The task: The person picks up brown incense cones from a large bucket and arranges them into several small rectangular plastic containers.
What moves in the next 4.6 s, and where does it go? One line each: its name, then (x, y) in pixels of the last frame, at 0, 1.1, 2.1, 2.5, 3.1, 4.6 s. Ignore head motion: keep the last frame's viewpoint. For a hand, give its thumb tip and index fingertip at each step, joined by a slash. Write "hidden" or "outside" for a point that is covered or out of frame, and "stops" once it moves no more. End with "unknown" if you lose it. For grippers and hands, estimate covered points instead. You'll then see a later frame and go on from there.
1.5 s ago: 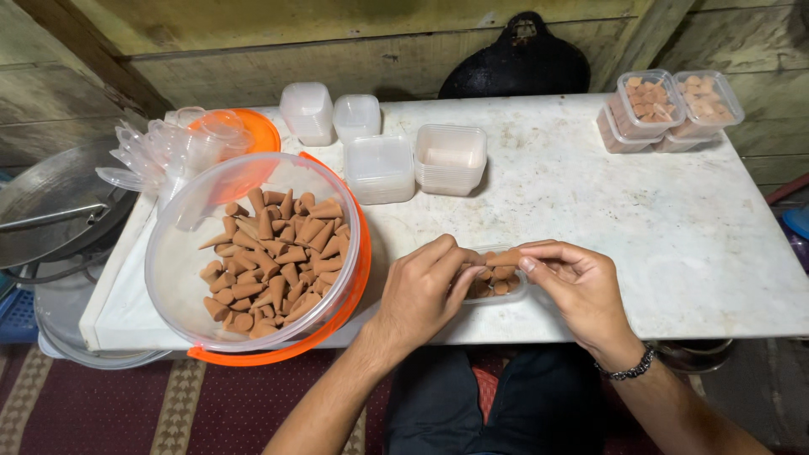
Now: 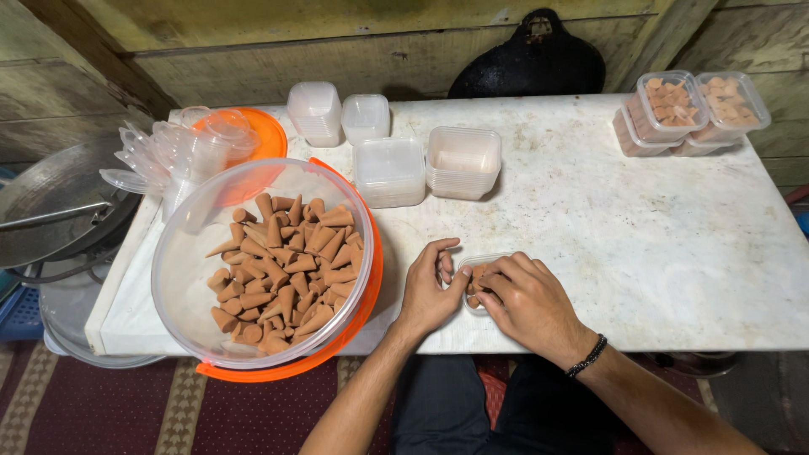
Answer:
brown incense cone: (479, 283) (496, 281) (496, 281) hidden hidden hidden
left hand: (467, 278)/(459, 250) (468, 279)/(460, 251) (473, 288)/(463, 253) (469, 367)/(464, 315) (165, 257)/(176, 228) (211, 255)/(218, 263)
right hand: (484, 303)/(485, 296) (528, 292)/(512, 287) (539, 299)/(517, 293) (510, 271)/(479, 276) (322, 215)/(271, 222) (313, 212)/(280, 219)

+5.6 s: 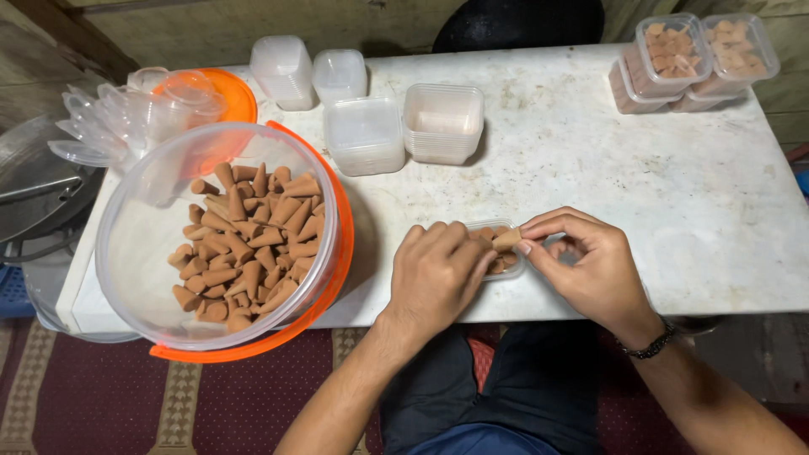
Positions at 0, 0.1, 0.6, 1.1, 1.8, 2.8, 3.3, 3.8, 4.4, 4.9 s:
brown incense cone: (507, 239) (504, 244) (487, 252) (485, 253) (484, 256) (485, 259) (485, 259) (485, 259) hidden hidden
left hand: (494, 256)/(483, 257) (481, 256)/(475, 241) (471, 272)/(474, 258) (470, 274)/(471, 260) (469, 275)/(472, 260) (458, 266)/(463, 252) (461, 308)/(454, 302) (538, 371)/(542, 344) (370, 310)/(367, 288) (140, 245)/(163, 214)
right hand: (526, 251)/(524, 243) (523, 255)/(520, 250) (495, 266)/(493, 264) (489, 272)/(490, 269) (488, 274)/(495, 272) (516, 268)/(501, 262) (520, 266)/(500, 261) (534, 249)/(506, 242) (426, 238)/(392, 251) (277, 201)/(226, 206)

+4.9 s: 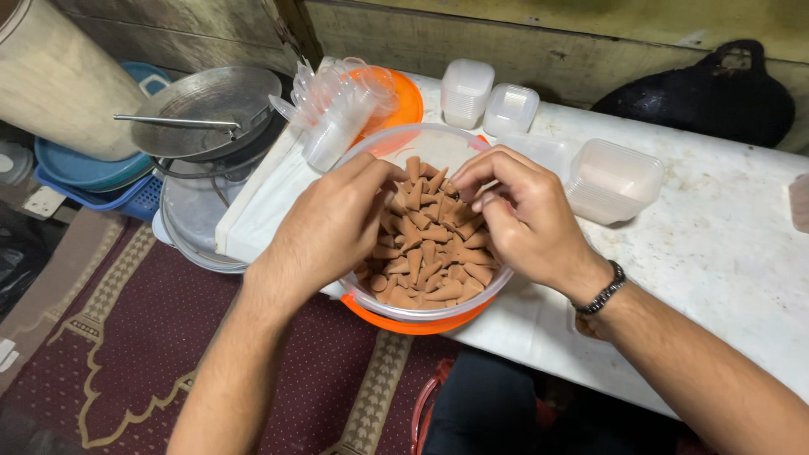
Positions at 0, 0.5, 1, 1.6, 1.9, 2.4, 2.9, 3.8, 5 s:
brown incense cone: hidden hidden hidden (569, 309) (674, 343) (653, 340) (614, 323) (602, 321) (599, 311)
left hand: (378, 207)/(402, 188) (378, 189)/(387, 188) (376, 202)/(387, 201) (543, 297)/(539, 304) (660, 346)/(661, 351) (630, 337)/(636, 342) (580, 323)/(572, 297) (584, 331)/(572, 295) (568, 318)/(561, 287)
right hand: (505, 209)/(462, 199) (492, 214)/(450, 200) (495, 214)/(452, 202) (575, 276)/(560, 264) (657, 333)/(629, 328) (638, 340)/(625, 328) (614, 339)/(609, 333) (614, 351)/(605, 350) (646, 345)/(626, 342)

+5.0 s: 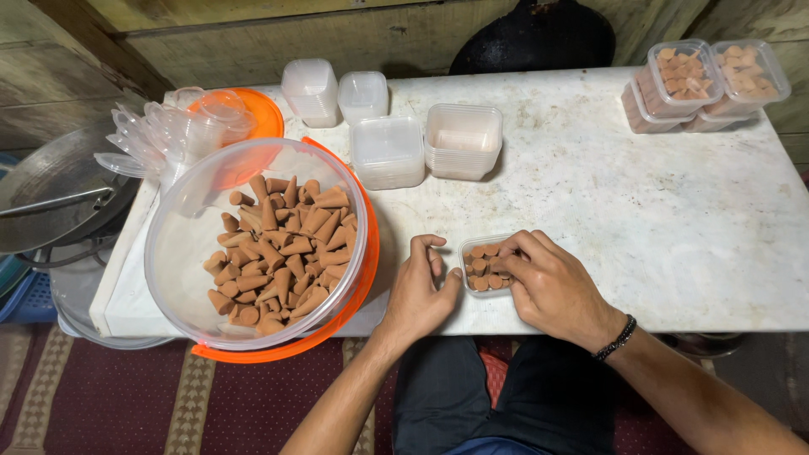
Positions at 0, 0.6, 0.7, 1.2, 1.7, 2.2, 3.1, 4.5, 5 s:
left hand: (455, 281)/(442, 255) (381, 297)/(385, 267) (329, 271)/(338, 249) (203, 235)/(222, 212) (224, 216)/(238, 213) (227, 242)/(240, 235) (245, 215)/(258, 206) (256, 256)/(260, 246) (262, 258)/(268, 234)
right hand: (522, 283)/(507, 286) (510, 238)/(480, 247) (486, 236)/(456, 246) (318, 205)/(278, 218) (310, 207)/(261, 208) (312, 209)/(264, 212) (306, 211)/(264, 212) (299, 207)/(262, 207) (323, 225)/(293, 223)

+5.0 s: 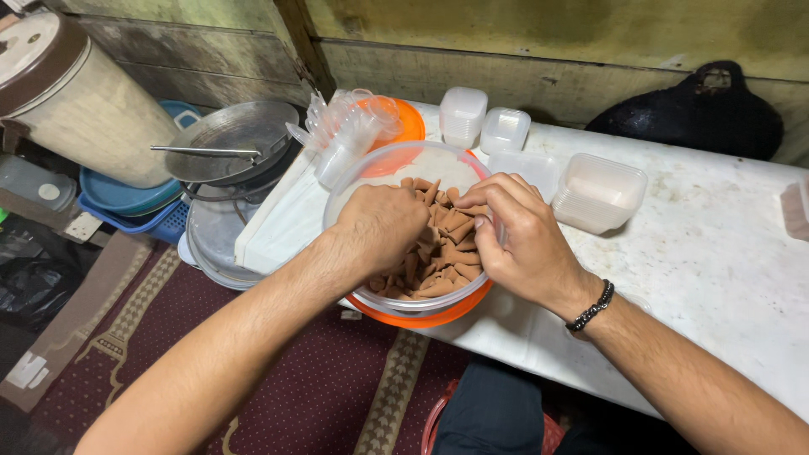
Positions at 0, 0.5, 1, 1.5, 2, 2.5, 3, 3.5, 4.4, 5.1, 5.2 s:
light brown incense cone: hidden (564, 256) (618, 307) (580, 302) (575, 310) stops
left hand: (402, 239)/(411, 221) (527, 254)/(528, 261) (608, 326)/(612, 311) (560, 304)/(573, 288) (563, 306)/(572, 291) (564, 305)/(572, 291) (564, 305)/(572, 292) (563, 306)/(572, 291) (458, 246)/(470, 226) (402, 247)/(412, 238) (401, 245)/(410, 239)
right hand: (484, 223)/(464, 214) (577, 280)/(580, 257) (637, 323)/(636, 305) (594, 313)/(589, 304) (580, 315)/(577, 310) (587, 319)/(578, 318) (602, 324)/(580, 317) (621, 324)/(590, 311) (538, 234)/(502, 225) (471, 224)/(426, 220) (472, 226)/(428, 218)

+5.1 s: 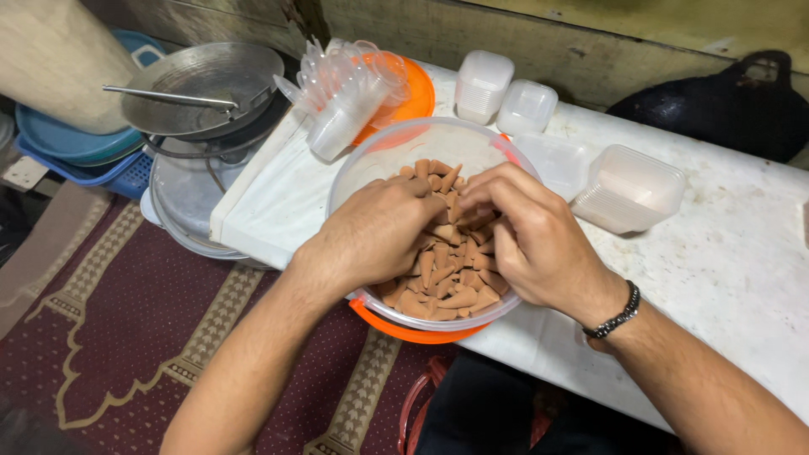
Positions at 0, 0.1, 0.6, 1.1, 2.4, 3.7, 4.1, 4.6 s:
brown incense cone: hidden hidden hidden (674, 327) (598, 328) (599, 329) (608, 332) (599, 336)
left hand: (421, 242)/(432, 232) (419, 240)/(429, 233) (444, 240)/(461, 225) (642, 337)/(650, 342) (581, 300)/(583, 275) stops
right hand: (519, 230)/(464, 221) (520, 233)/(466, 218) (548, 224)/(533, 214) (683, 346)/(690, 339) (598, 345)/(602, 343) (595, 344)/(597, 337) (611, 347)/(604, 337) (603, 345)/(600, 346)

